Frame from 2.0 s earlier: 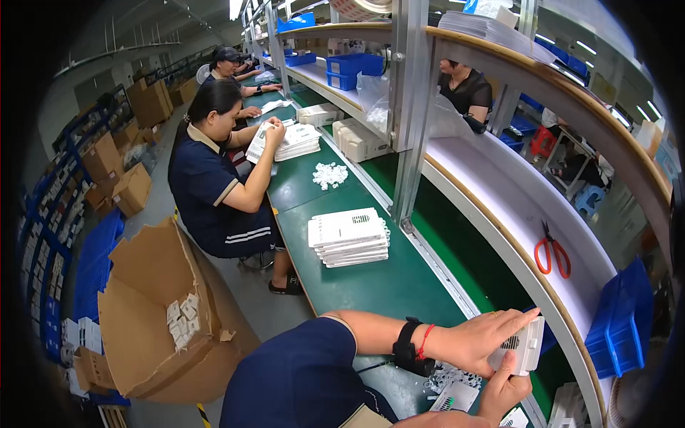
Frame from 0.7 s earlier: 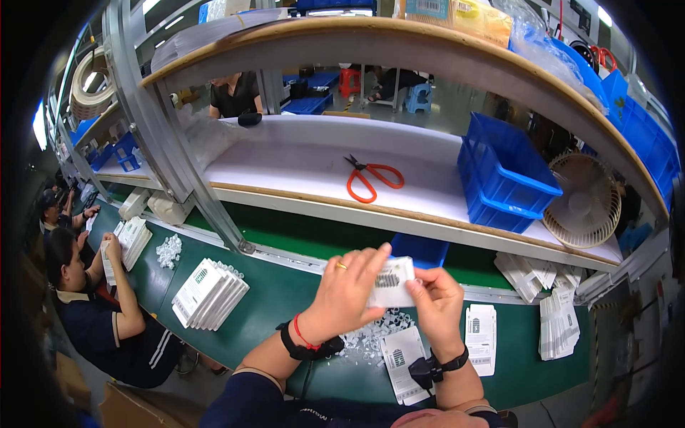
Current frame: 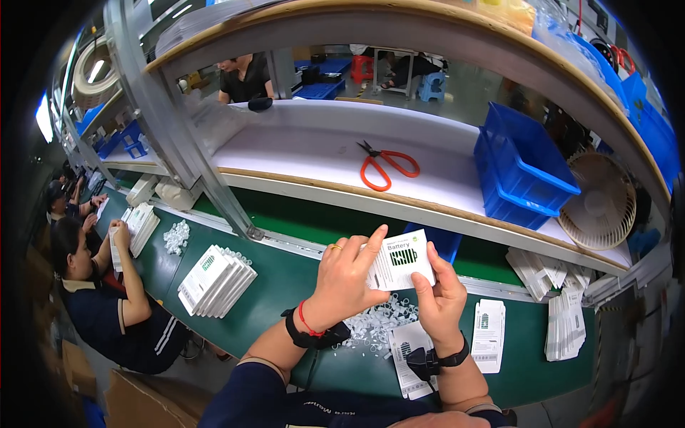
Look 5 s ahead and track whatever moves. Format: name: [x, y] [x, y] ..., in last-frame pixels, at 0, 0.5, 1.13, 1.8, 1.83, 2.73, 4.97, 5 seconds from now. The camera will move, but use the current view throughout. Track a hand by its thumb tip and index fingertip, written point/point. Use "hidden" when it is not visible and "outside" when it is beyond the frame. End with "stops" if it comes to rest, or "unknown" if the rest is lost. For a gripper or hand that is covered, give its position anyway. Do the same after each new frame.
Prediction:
white battery carton: [390, 263] [264, 263] [199, 271] stops
white battery carton: [488, 335] [488, 335] [488, 335] [491, 328] [492, 328] [413, 325] stops
left hand: [382, 291]/[385, 228] [277, 283]/[250, 238] [238, 287]/[209, 249] [369, 304]/[372, 297] [369, 304]/[371, 299] [369, 299]/[366, 294] stops
right hand: [418, 275]/[428, 248] [433, 275]/[459, 229] [501, 308]/[508, 292] [484, 331]/[510, 312] [486, 331]/[513, 312] [431, 304]/[429, 283] [424, 306]/[419, 294] [423, 306]/[420, 294]

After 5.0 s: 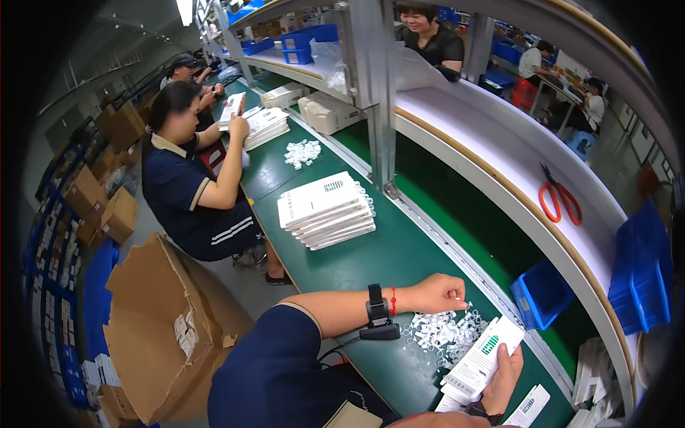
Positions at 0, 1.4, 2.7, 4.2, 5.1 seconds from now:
right hand: [502, 346]/[504, 333] [494, 352]/[496, 335] [492, 348]/[496, 351] stops

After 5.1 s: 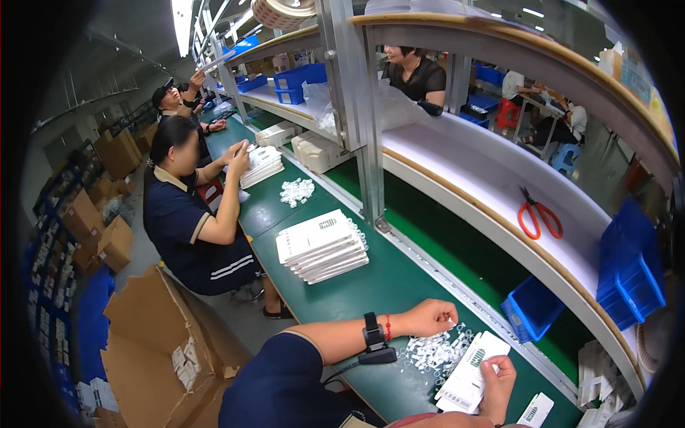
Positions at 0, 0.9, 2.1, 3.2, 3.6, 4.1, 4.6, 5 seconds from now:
white battery carton: [471, 372] [471, 372] [471, 370] [467, 369] [464, 374] [465, 381] [464, 375] [451, 381]
small white plastic hook: [451, 322] [450, 323] [448, 298] [465, 340] [471, 356] [471, 366] hidden hidden
left hand: [451, 326]/[452, 323] [449, 328]/[451, 325] [439, 298]/[442, 294] outside [462, 357]/[467, 354] [467, 371]/[475, 365] [456, 354]/[457, 350] [456, 351]/[455, 350]
right hand: [483, 365]/[487, 366] [482, 364]/[486, 365] [482, 363]/[487, 364] [473, 357]/[474, 359] [470, 364]/[472, 358] [473, 373]/[477, 372] [473, 365]/[496, 346] [461, 372]/[466, 356]

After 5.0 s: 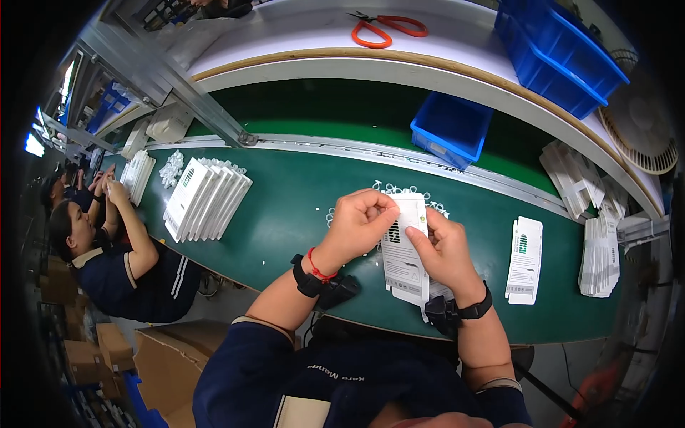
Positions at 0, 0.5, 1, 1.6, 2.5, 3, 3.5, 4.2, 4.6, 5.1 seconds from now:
white battery carton: [405, 248] [398, 251] [406, 265] [415, 269] [404, 217] [407, 228] [434, 217] [424, 204] [430, 205] [383, 211]
left hand: [392, 212]/[391, 212] [388, 203]/[388, 203] [409, 214]/[406, 214] [428, 229]/[425, 206] [395, 179]/[404, 180] [382, 216]/[428, 198] [427, 211]/[428, 219] [416, 197]/[424, 212] [419, 212]/[416, 231] [414, 234]/[400, 168]
right hand: [409, 232]/[405, 212] [401, 234]/[395, 209] [421, 226]/[418, 217] [434, 222]/[451, 217] [426, 231]/[420, 218] [426, 247]/[425, 248] [452, 235]/[452, 240] [439, 210]/[427, 208] [466, 195]/[449, 196] [427, 213]/[412, 219]

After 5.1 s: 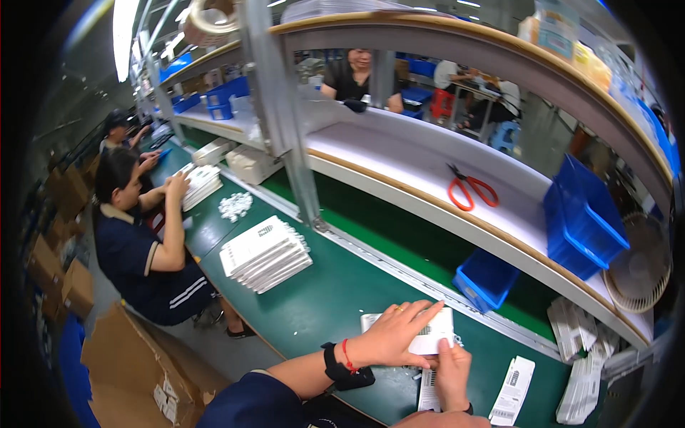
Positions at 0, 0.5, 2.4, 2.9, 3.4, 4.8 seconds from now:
white battery carton: [412, 331] [412, 331] [425, 334] [432, 336] [432, 327] [254, 241]
white battery carton: [512, 392] [512, 392] [512, 392] [512, 392] [512, 392] [509, 373]
left hand: [431, 354]/[438, 302] [427, 352]/[437, 308] [418, 349]/[432, 307] [428, 354]/[433, 307] [427, 349]/[432, 298] [398, 334]/[408, 315]
right hand: [445, 341]/[430, 343] [445, 344]/[443, 324] [462, 338]/[462, 336] [458, 349]/[469, 330] [457, 344]/[475, 318] [507, 369]/[538, 359]

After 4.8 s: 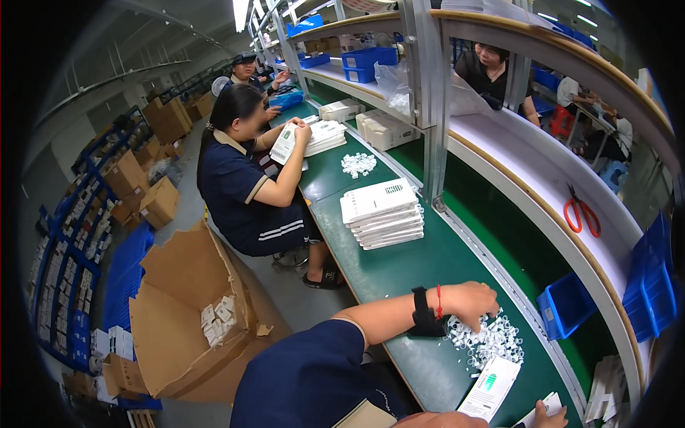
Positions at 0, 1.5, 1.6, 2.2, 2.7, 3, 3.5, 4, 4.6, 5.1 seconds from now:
white battery carton: [541, 411] [547, 406] [547, 406] [574, 338] [548, 193] [545, 189] [519, 244] [554, 308] [599, 243] [583, 232]
small white plastic hook: hidden [482, 330] [482, 330] hidden hidden hidden hidden [498, 308] [497, 301] [494, 306]
left hand: [474, 330]/[490, 316] [477, 336]/[483, 333] [477, 337]/[482, 333] [477, 337]/[481, 336] [497, 329]/[497, 329] [496, 327]/[495, 324] [494, 321]/[502, 322] [498, 314]/[501, 309] [496, 307]/[501, 305] [490, 309]/[498, 309]
right hand: [541, 406]/[567, 410] [561, 411]/[569, 409] [560, 411]/[569, 408] [582, 348]/[587, 339] [548, 223]/[551, 216] [542, 214]/[542, 211] [547, 269]/[552, 251] [570, 333]/[564, 331] [585, 268]/[579, 262] [568, 255]/[567, 255]

